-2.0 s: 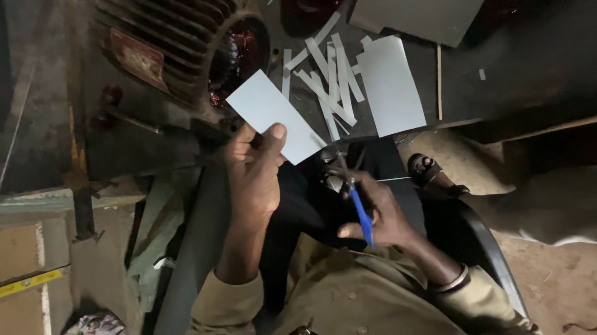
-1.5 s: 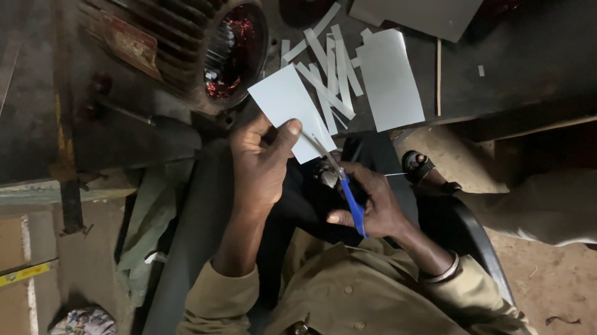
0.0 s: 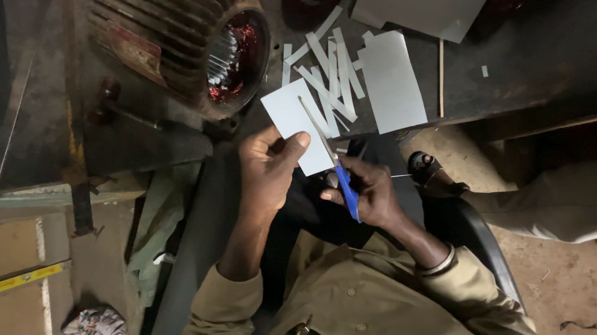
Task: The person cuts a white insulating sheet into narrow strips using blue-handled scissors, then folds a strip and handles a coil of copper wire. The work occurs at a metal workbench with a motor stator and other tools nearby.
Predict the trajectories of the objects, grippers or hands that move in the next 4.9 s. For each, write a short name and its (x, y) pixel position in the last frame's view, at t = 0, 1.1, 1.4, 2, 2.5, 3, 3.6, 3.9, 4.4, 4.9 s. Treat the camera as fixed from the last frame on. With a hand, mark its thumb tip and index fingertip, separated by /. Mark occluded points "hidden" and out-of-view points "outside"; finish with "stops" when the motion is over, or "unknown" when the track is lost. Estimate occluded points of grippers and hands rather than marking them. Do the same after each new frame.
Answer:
blue-handled scissors: (338, 167) (331, 134) (339, 101) (347, 178) (342, 174) (339, 170) (339, 161) stops
small white insulating sheet piece: (300, 126) (283, 115) (284, 104) (290, 101) (288, 102) (286, 104) (309, 121) stops
left hand: (306, 136)/(308, 128) (288, 126)/(294, 115) (284, 123)/(286, 113) (293, 119)/(292, 111) (291, 121)/(291, 112) (291, 124)/(292, 114) (311, 137)/(313, 128) stops
right hand: (322, 197)/(329, 157) (312, 160)/(323, 136) (325, 131)/(340, 95) (334, 218)/(337, 162) (326, 209)/(332, 160) (328, 200)/(333, 162) (322, 198)/(328, 153) (319, 187)/(324, 148) (320, 192)/(327, 142) (320, 184)/(324, 139)

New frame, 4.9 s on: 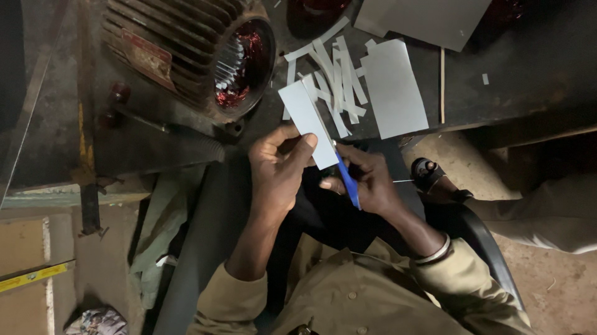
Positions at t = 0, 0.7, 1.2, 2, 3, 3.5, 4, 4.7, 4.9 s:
blue-handled scissors: (340, 162) (349, 157) (339, 177) (340, 178) (338, 173) (341, 170) (338, 167) (335, 160) (335, 159)
small white insulating sheet piece: (309, 125) (295, 107) (297, 106) (299, 109) (296, 108) (315, 127) (315, 127) (312, 120) (311, 119)
left hand: (310, 140)/(313, 131) (293, 128)/(289, 116) (296, 127)/(293, 116) (299, 128)/(296, 118) (294, 122)/(290, 111) (313, 133)/(312, 126) (313, 132)/(310, 124) (310, 125)/(308, 115) (308, 125)/(306, 114)
right hand: (322, 186)/(327, 142) (333, 189)/(340, 144) (326, 218)/(331, 164) (326, 207)/(329, 166) (325, 202)/(331, 163) (326, 201)/(331, 157) (323, 192)/(329, 154) (318, 179)/(324, 145) (319, 180)/(326, 146)

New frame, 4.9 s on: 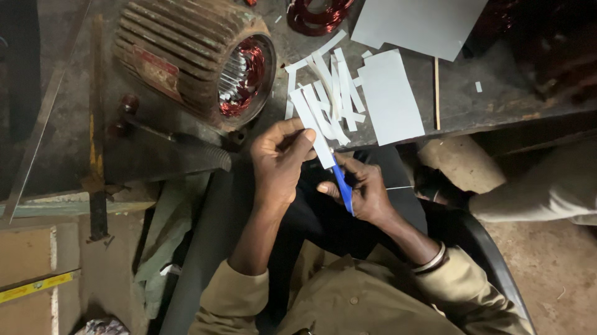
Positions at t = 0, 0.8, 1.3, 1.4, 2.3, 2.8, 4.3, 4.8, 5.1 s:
blue-handled scissors: (337, 167) (350, 163) (344, 187) (344, 186) (340, 185) (340, 181) (341, 183) (411, 169) (458, 153)
small white insulating sheet piece: (312, 128) (305, 123) (296, 118) (293, 117) (298, 121) (296, 121) (318, 154) (294, 170) (289, 192)
left hand: (310, 134)/(308, 124) (303, 130)/(299, 120) (294, 128)/(289, 119) (290, 127)/(284, 117) (294, 129)/(291, 120) (294, 129)/(291, 120) (307, 141)/(303, 132) (274, 158)/(260, 135) (269, 178)/(261, 163)
right hand: (321, 188)/(327, 154) (335, 199)/(339, 158) (331, 224)/(339, 179) (330, 223)/(338, 179) (325, 219)/(332, 175) (328, 209)/(335, 173) (325, 211)/(331, 172) (400, 200)/(420, 161) (454, 181)/(468, 145)

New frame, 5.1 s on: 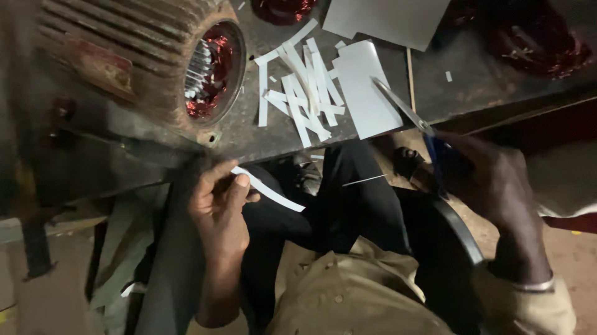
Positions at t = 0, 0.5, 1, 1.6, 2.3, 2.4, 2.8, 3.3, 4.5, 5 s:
blue-handled scissors: (431, 140) (438, 83) stops
small white insulating sheet piece: (268, 192) (281, 203) (281, 228) (284, 206) hidden hidden hidden (294, 215) (308, 223) (303, 228)
pile of white insulating strips: (309, 90) (309, 90) (301, 70) (319, 44) (329, 76) stops
left hand: (244, 178)/(234, 163) (264, 196)/(259, 184) (261, 217)/(257, 205) (269, 189)/(264, 178) (273, 221)/(281, 212) (277, 203)/(281, 194) (284, 204)/(292, 197) (286, 207)/(290, 206) (307, 226)/(305, 220) (306, 234)/(305, 226)
right hand: (430, 167)/(441, 131) (364, 114)/(376, 75) (274, 106)/(284, 57) (262, 122)/(263, 80) (289, 220)/(290, 206) (291, 225)/(293, 208) (303, 228)/(296, 213) (299, 235)/(305, 223) (317, 239)/(316, 227) (316, 238)/(341, 247)

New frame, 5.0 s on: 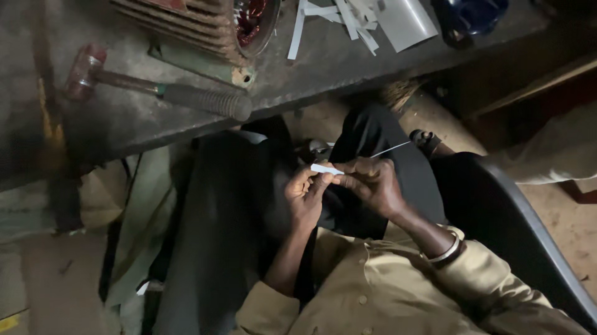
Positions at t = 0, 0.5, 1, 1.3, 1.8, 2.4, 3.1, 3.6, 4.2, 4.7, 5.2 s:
small white insulating sheet piece: (326, 169) (312, 172) (319, 170) (318, 172) (302, 170) (284, 161) (276, 164) (295, 182) (295, 184) (290, 183) (284, 177)
narrow white insulating strip: (297, 33) (297, 33) (297, 33) (297, 33) (297, 33) (297, 33) (322, 81) (327, 174) (327, 176) (327, 177) (320, 171)
left hand: (330, 175)/(329, 168) (321, 176)/(319, 176) (325, 175)/(323, 170) (325, 178)/(323, 168) (310, 173)/(308, 169) (299, 169)/(298, 161) (302, 169)/(294, 164) (326, 179)/(325, 169) (327, 180)/(324, 175) (319, 175)/(319, 173) (313, 172)/(312, 169)
right hand: (340, 178)/(364, 184) (330, 183)/(329, 177) (330, 178)/(329, 168) (330, 181)/(326, 168) (327, 178)/(325, 169) (316, 181)/(323, 160) (330, 115)/(318, 110) (332, 174)/(329, 159) (332, 173)/(333, 160) (324, 183)/(321, 172) (325, 179)/(323, 165)

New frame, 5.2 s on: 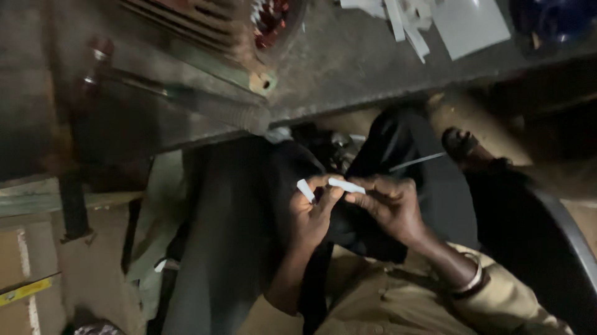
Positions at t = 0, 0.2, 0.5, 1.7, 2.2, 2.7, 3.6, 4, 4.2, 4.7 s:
small white insulating sheet piece: (306, 192) (308, 199) (306, 201) (300, 191) (299, 189) (305, 194) (308, 187) (326, 180) (313, 176) (290, 169)
narrow white insulating strip: (346, 186) (348, 191) (345, 193) (329, 178) (329, 175) (312, 171) (342, 186) hidden hidden hidden
narrow white insulating strip: hidden hidden hidden hidden hidden hidden (384, 202) (367, 179) (368, 159) (349, 152)
left hand: (338, 189)/(338, 184) (342, 195)/(341, 190) (344, 198)/(343, 191) (350, 184)/(341, 178) (359, 181)/(349, 173) (351, 179)/(343, 176) (362, 197)/(356, 192) (379, 178)/(372, 168) (371, 164)/(363, 149) (340, 149)/(334, 148)
right hand: (351, 198)/(351, 182) (350, 199)/(351, 184) (351, 200)/(352, 188) (361, 196)/(363, 179) (367, 191)/(371, 166) (359, 191)/(363, 180) (395, 186)/(387, 176) (394, 185)/(381, 174) (390, 166)/(386, 151) (360, 161)/(360, 148)

